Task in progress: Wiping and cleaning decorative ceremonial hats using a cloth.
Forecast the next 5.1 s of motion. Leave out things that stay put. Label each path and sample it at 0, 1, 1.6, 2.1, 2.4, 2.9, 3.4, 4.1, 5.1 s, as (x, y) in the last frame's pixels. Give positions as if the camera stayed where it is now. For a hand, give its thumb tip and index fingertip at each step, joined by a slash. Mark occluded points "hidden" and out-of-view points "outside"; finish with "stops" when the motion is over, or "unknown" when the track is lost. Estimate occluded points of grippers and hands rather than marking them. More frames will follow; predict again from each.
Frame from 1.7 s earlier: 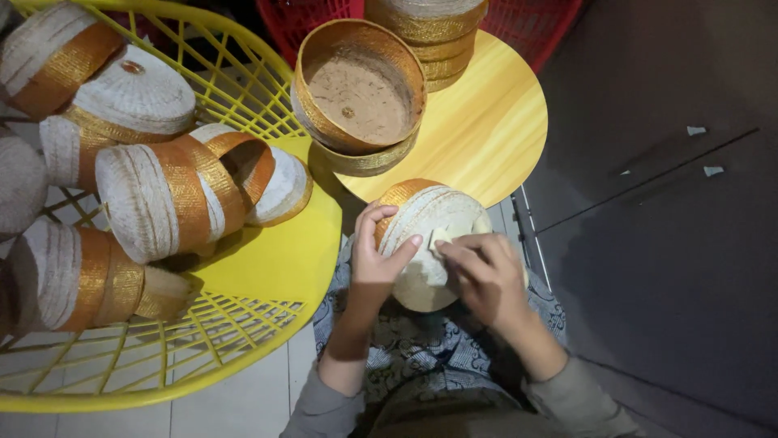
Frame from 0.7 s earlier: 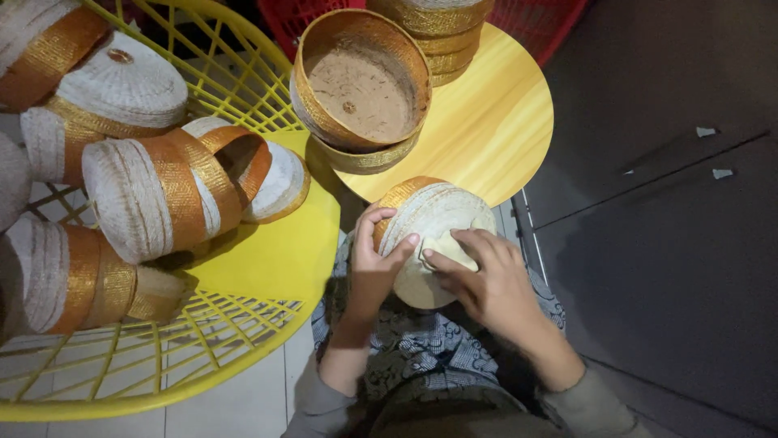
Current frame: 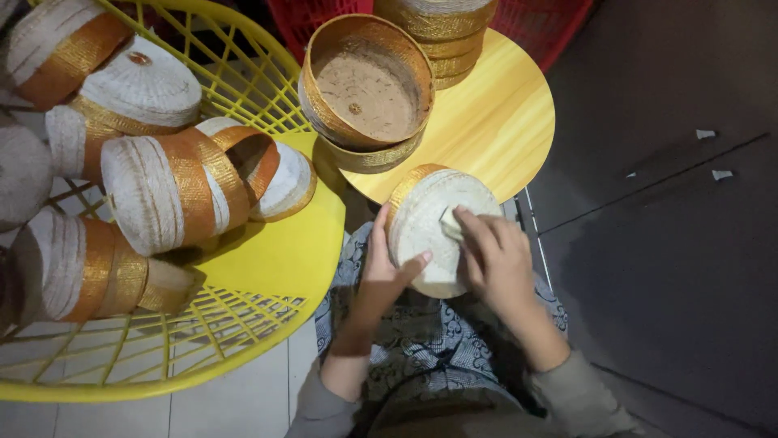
white woven hat with gold band: (440, 227) (452, 216) (447, 211) (446, 212) (447, 212) (447, 211) (449, 212) stops
pale yellow-green cloth: (453, 224) (445, 244) (432, 245) (453, 225) (461, 235) (450, 246) (446, 248) (483, 234) (471, 235)
left hand: (427, 258)/(386, 204) (427, 262)/(390, 209) (424, 254)/(385, 208) (425, 253)/(385, 209) (422, 250)/(384, 207) (417, 245)/(384, 204) (418, 245)/(385, 206) (419, 238)/(387, 200) (418, 247)/(386, 206)
right hand: (466, 245)/(459, 211) (456, 264)/(440, 244) (445, 260)/(431, 247) (466, 251)/(456, 229) (473, 257)/(462, 238) (466, 265)/(452, 249) (461, 270)/(448, 251) (500, 256)/(488, 237) (488, 259)/(477, 236)

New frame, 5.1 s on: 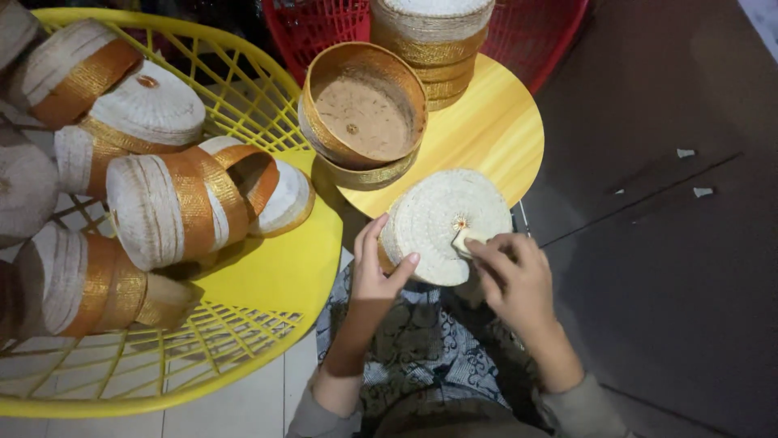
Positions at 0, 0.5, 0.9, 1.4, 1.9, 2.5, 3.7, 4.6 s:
white woven hat with gold band: (445, 226) (446, 222) (447, 215) (446, 213) (448, 208) (451, 209) (450, 215) (454, 218)
pale yellow-green cloth: (466, 243) (461, 242) (471, 231) (473, 224) (474, 216) (479, 217) (473, 230) (453, 243)
left hand: (414, 255)/(383, 216) (417, 253)/(385, 214) (413, 248)/(385, 209) (408, 245)/(379, 207) (412, 242)/(381, 206) (429, 268)/(393, 216) (422, 257)/(388, 218) (430, 260)/(386, 213)
right hand: (482, 267)/(471, 244) (474, 263)/(463, 242) (483, 253)/(475, 232) (479, 247)/(475, 223) (479, 239)/(475, 215) (488, 239)/(482, 216) (477, 250)/(475, 232) (456, 269)/(447, 244)

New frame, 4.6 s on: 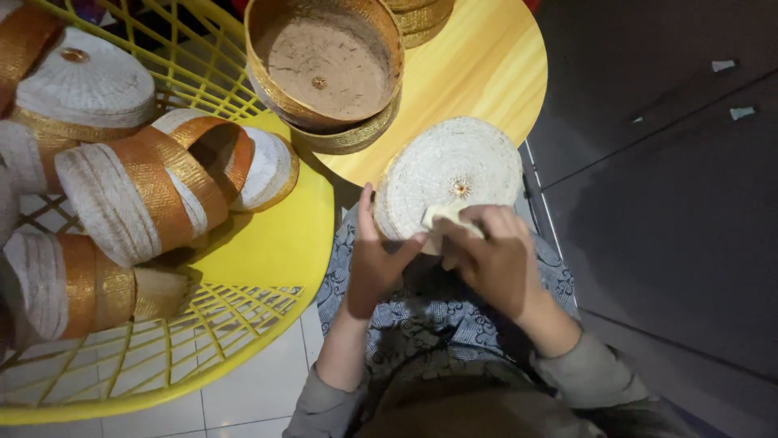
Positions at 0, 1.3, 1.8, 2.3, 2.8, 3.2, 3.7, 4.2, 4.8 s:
white woven hat with gold band: (447, 185) (426, 200) (424, 235) (423, 238) (426, 234) (422, 236) (418, 235) (423, 227) (420, 225)
pale yellow-green cloth: (445, 218) (434, 216) (449, 203) (442, 203) (447, 204) (474, 192) (453, 203) (429, 223) (431, 220)
left hand: (422, 236)/(370, 184) (399, 233)/(359, 198) (421, 245)/(380, 188) (425, 245)/(382, 193) (428, 236)/(392, 192) (415, 233)/(379, 189) (417, 238)/(382, 198) (421, 240)/(388, 198) (420, 238)/(389, 197)
right hand: (450, 246)/(437, 221) (460, 243)/(431, 218) (469, 225)/(453, 210) (455, 222)/(441, 210) (463, 230)/(451, 207) (484, 211)/(482, 187) (462, 227)/(457, 202) (439, 247)/(432, 223) (446, 243)/(432, 220)

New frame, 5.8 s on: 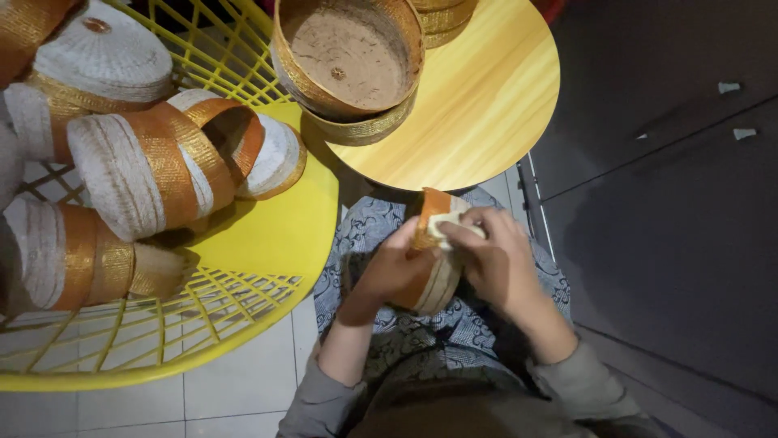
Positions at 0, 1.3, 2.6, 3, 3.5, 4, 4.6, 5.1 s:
white woven hat with gold band: (430, 253) (427, 240) (424, 235) (442, 197) (447, 203) (450, 206) (455, 229) (440, 222)
pale yellow-green cloth: (445, 229) (463, 229) (469, 241) (473, 253) (477, 246) (488, 235) stops
left hand: (440, 251)/(444, 225) (439, 286)/(439, 227) (450, 285)/(456, 250) (447, 269)/(454, 216) (458, 272)/(457, 221) (458, 271)/(462, 217) (462, 267)/(462, 215) (452, 265)/(454, 215)
right hand: (451, 254)/(440, 229) (465, 244)/(456, 228) (476, 255)/(461, 234) (482, 273)/(456, 255) (471, 263)/(457, 248) (487, 250)/(471, 236) (482, 242)/(478, 234) (498, 255)/(477, 233)

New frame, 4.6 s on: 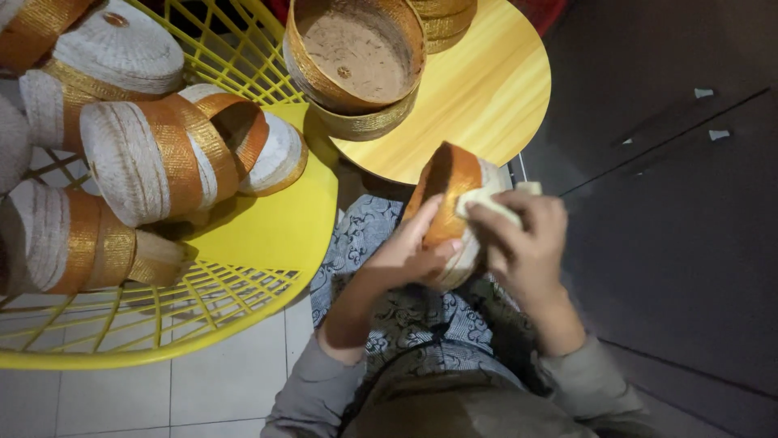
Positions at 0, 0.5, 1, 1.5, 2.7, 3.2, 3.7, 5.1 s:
white woven hat with gold band: (452, 211) (438, 203) (443, 234) (432, 195) (415, 110) (450, 94) outside outside
pale yellow-green cloth: (486, 203) (484, 205) (491, 195) (478, 149) (497, 121) (484, 124) (472, 127) (472, 127)
left hand: (459, 245)/(459, 198) (450, 243)/(452, 198) (456, 242)/(457, 206) (431, 198)/(427, 153) (373, 126)/(330, 59) (393, 105)/(373, 56) (381, 11)/outside outside
right hand: (479, 221)/(474, 211) (494, 233)/(473, 208) (483, 217)/(480, 203) (485, 179)/(467, 157) (489, 123)/(475, 102) (509, 101)/(521, 70) (517, 2)/outside outside

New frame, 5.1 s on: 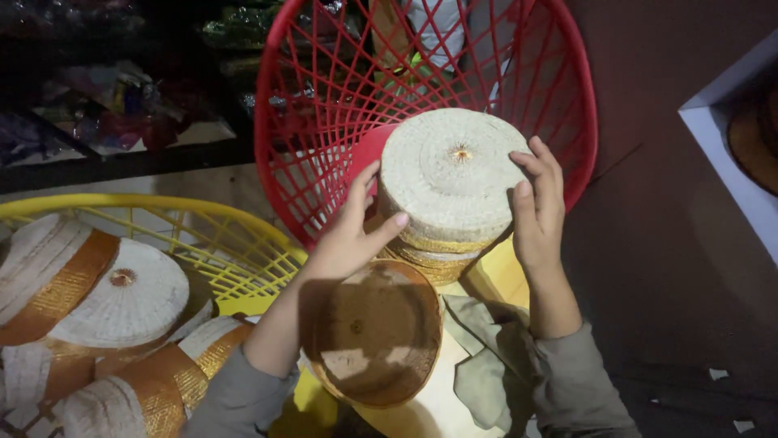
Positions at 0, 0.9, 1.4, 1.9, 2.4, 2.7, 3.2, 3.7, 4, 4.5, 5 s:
left hand: (404, 217)/(375, 162) (418, 216)/(383, 153) (402, 197)/(383, 163) (413, 196)/(385, 165) (423, 314)/(402, 241) (417, 223)/(373, 180) (420, 230)/(377, 159) (423, 241)/(382, 164) (427, 235)/(388, 163) (421, 209)/(381, 159) (412, 192)/(377, 152)
right hand: (522, 182)/(516, 158) (522, 210)/(531, 172) (501, 211)/(519, 175) (503, 214)/(519, 181) (456, 292)/(479, 243) (484, 262)/(516, 223) (482, 233)/(504, 193) (502, 238)/(515, 197) (504, 242)/(516, 199) (509, 241)/(522, 197) (508, 248)/(543, 193)

